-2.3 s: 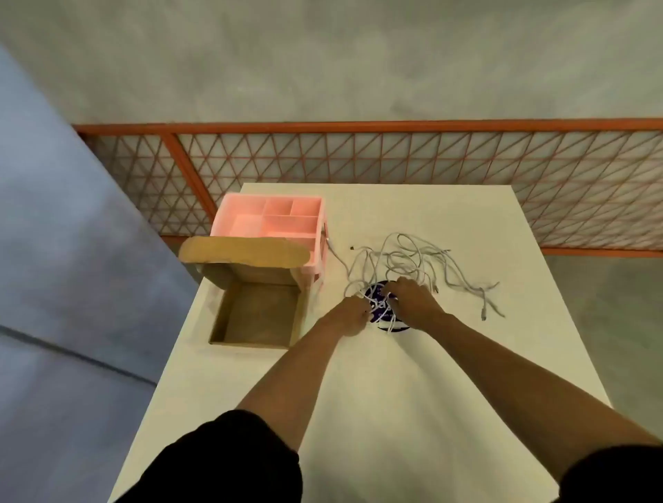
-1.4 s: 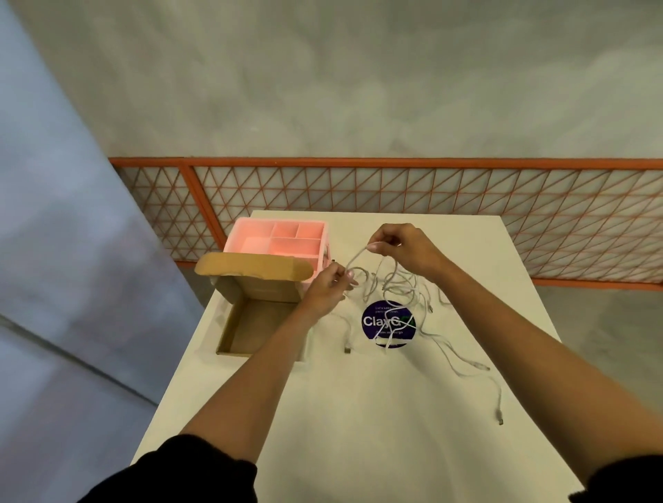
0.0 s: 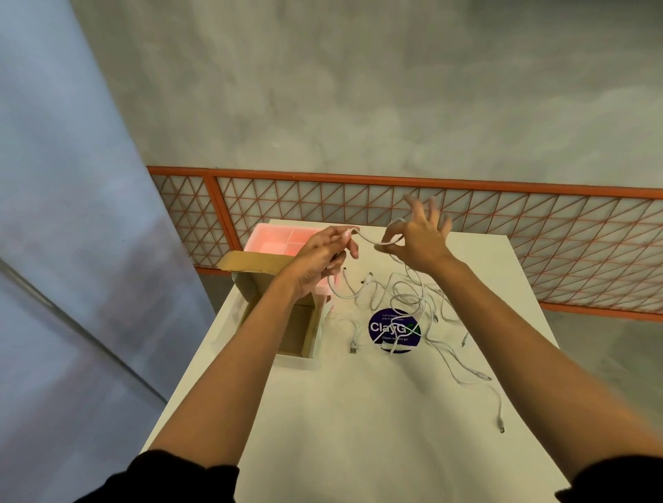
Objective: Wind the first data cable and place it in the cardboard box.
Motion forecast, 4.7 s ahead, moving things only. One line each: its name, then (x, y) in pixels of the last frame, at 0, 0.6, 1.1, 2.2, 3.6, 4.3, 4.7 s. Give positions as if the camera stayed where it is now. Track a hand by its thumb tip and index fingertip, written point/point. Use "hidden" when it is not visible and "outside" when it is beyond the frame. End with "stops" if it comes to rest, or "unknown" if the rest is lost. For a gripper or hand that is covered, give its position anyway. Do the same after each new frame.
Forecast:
white data cable: (369, 242) (368, 206) (334, 290) (354, 264) (355, 271) (359, 278) (361, 277)
left hand: (350, 233)/(358, 234) (323, 240)/(337, 251) (327, 247)/(340, 240) (351, 265)/(369, 278) (356, 262)/(365, 251) (353, 266)/(373, 274) (354, 260)/(353, 276)
right hand: (378, 248)/(385, 244) (403, 213)/(400, 229) (343, 306)/(353, 319) (360, 217)/(363, 222) (364, 248)/(366, 248) (367, 225)/(369, 232) (366, 259)/(370, 275)

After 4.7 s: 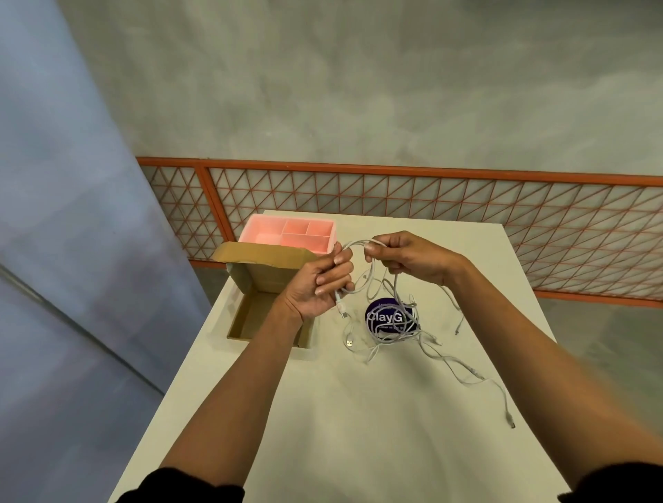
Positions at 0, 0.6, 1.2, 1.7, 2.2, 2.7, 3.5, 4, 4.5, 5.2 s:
white data cable: (357, 265) (356, 263) (340, 253) (333, 245) (316, 227) (316, 228) (358, 266) (357, 264) (356, 272) (358, 266)
left hand: (350, 249)/(350, 265) (342, 240)/(351, 253) (339, 230)/(344, 215) (353, 250)/(345, 222) (335, 236)/(324, 205) (336, 232)/(328, 215) (357, 257)/(372, 272) (359, 246)/(360, 257) (356, 257)/(361, 265) (345, 247)/(357, 260)
right hand: (363, 247)/(367, 264) (377, 238)/(370, 248) (355, 281)/(356, 295) (379, 291)/(375, 297) (401, 317)/(399, 311) (406, 297)/(399, 297) (373, 260)/(375, 253) (356, 257)/(352, 250) (376, 276)/(349, 264) (366, 237)/(376, 258)

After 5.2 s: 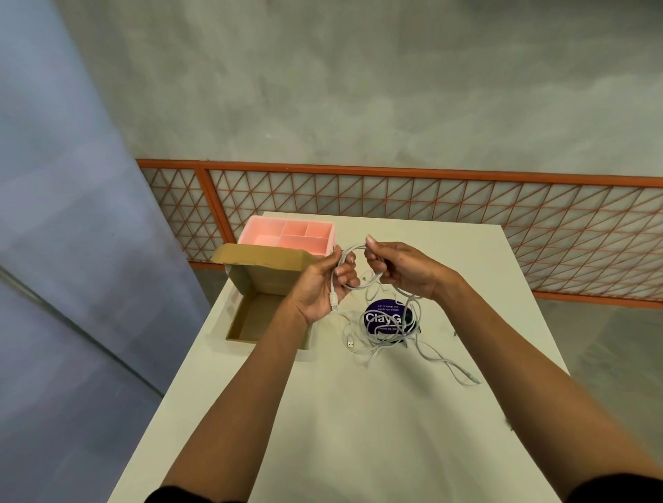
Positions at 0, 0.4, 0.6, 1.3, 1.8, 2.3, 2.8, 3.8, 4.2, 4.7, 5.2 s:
white data cable: (355, 268) (358, 276) (351, 275) (351, 268) (355, 267) (322, 255) (347, 272) (354, 277) (347, 277) (339, 275) (337, 276)
left hand: (343, 248)/(354, 261) (355, 256)/(353, 270) (347, 254)/(355, 266) (342, 247)/(341, 262) (343, 241)/(342, 264) (301, 232)/(306, 252) (331, 247)/(326, 270) (343, 250)/(336, 272) (331, 248)/(331, 270) (325, 251)/(333, 268) (323, 257)/(331, 271)
right hand: (364, 238)/(373, 259) (360, 247)/(373, 272) (366, 252)/(367, 260) (364, 244)/(358, 264) (358, 239)/(368, 258) (379, 284)/(373, 292) (404, 241)/(394, 242) (358, 281)/(352, 279) (349, 284)/(342, 279) (355, 273)/(340, 271) (375, 217)/(375, 225)

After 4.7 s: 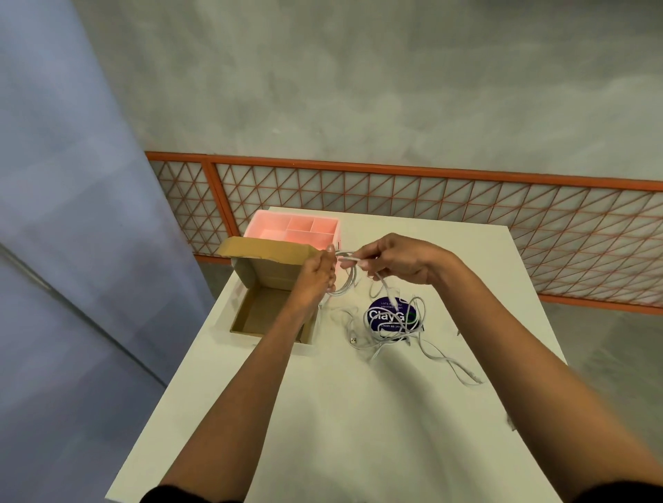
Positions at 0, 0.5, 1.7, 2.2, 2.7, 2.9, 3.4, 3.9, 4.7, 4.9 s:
white data cable: (345, 271) (343, 271) (339, 279) (348, 272) (341, 274) (335, 266) (334, 270) (343, 274) (334, 270) (330, 272)
left hand: (331, 247)/(339, 264) (330, 252)/(337, 267) (333, 251)/(338, 266) (333, 252)/(340, 270) (357, 261)/(357, 254) (348, 249)/(349, 245) (344, 251)/(344, 246) (350, 258)/(349, 254) (340, 250)/(337, 250) (337, 255)/(333, 255)
right hand: (361, 269)/(346, 266) (383, 213)/(383, 221) (354, 265)/(352, 265) (375, 250)/(372, 255) (374, 249)/(370, 252) (385, 218)/(379, 240) (387, 256)/(378, 260) (354, 270)/(346, 268) (359, 271)/(356, 273) (363, 253)/(350, 256)

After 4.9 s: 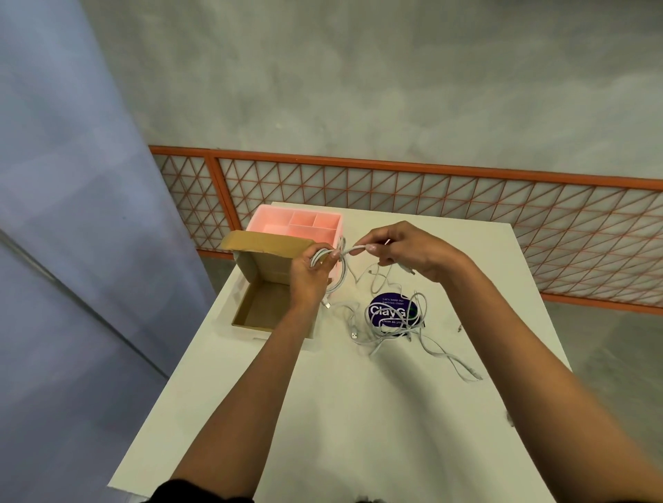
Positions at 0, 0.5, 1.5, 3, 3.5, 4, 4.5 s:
white data cable: (331, 267) (331, 262) (334, 273) (346, 276) (342, 275) (333, 273) (321, 276)
left hand: (339, 249)/(335, 250) (335, 242)/(330, 241) (331, 255)/(333, 259) (355, 260)/(348, 257) (352, 257)/(344, 255) (341, 255)/(330, 253) (321, 259)/(311, 254)
right hand: (365, 247)/(352, 251) (384, 225)/(379, 241) (413, 210)/(404, 216) (361, 263)/(363, 260) (346, 277)/(347, 266) (359, 282)/(347, 278) (371, 289)/(363, 294)

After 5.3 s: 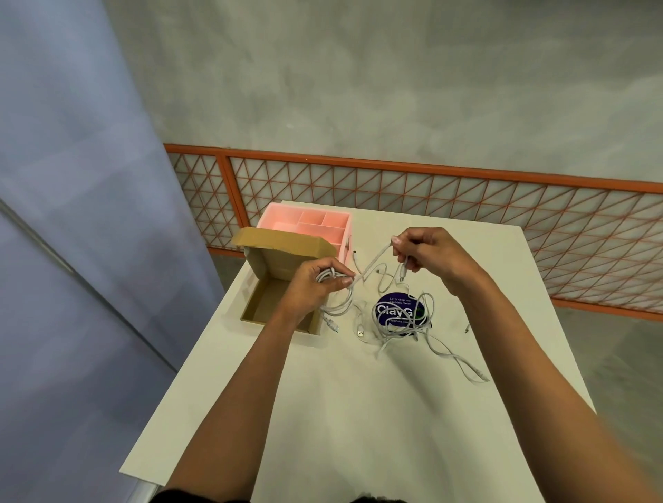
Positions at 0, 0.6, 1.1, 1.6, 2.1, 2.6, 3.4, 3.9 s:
white data cable: (338, 289) (348, 277) (354, 272) (348, 276) (344, 277) (340, 275) (336, 282) (331, 287)
left hand: (351, 282)/(353, 275) (365, 268)/(358, 259) (369, 259)/(360, 253) (362, 263)/(352, 259) (359, 267)/(349, 262) (352, 262)/(342, 255) (345, 265)/(338, 252) (339, 273)/(346, 267)
right hand: (391, 239)/(393, 255) (410, 234)/(404, 242) (389, 263)/(385, 263) (368, 267)/(354, 273) (355, 294)/(357, 288) (363, 303)/(355, 299) (361, 287)/(364, 298) (380, 270)/(377, 283)

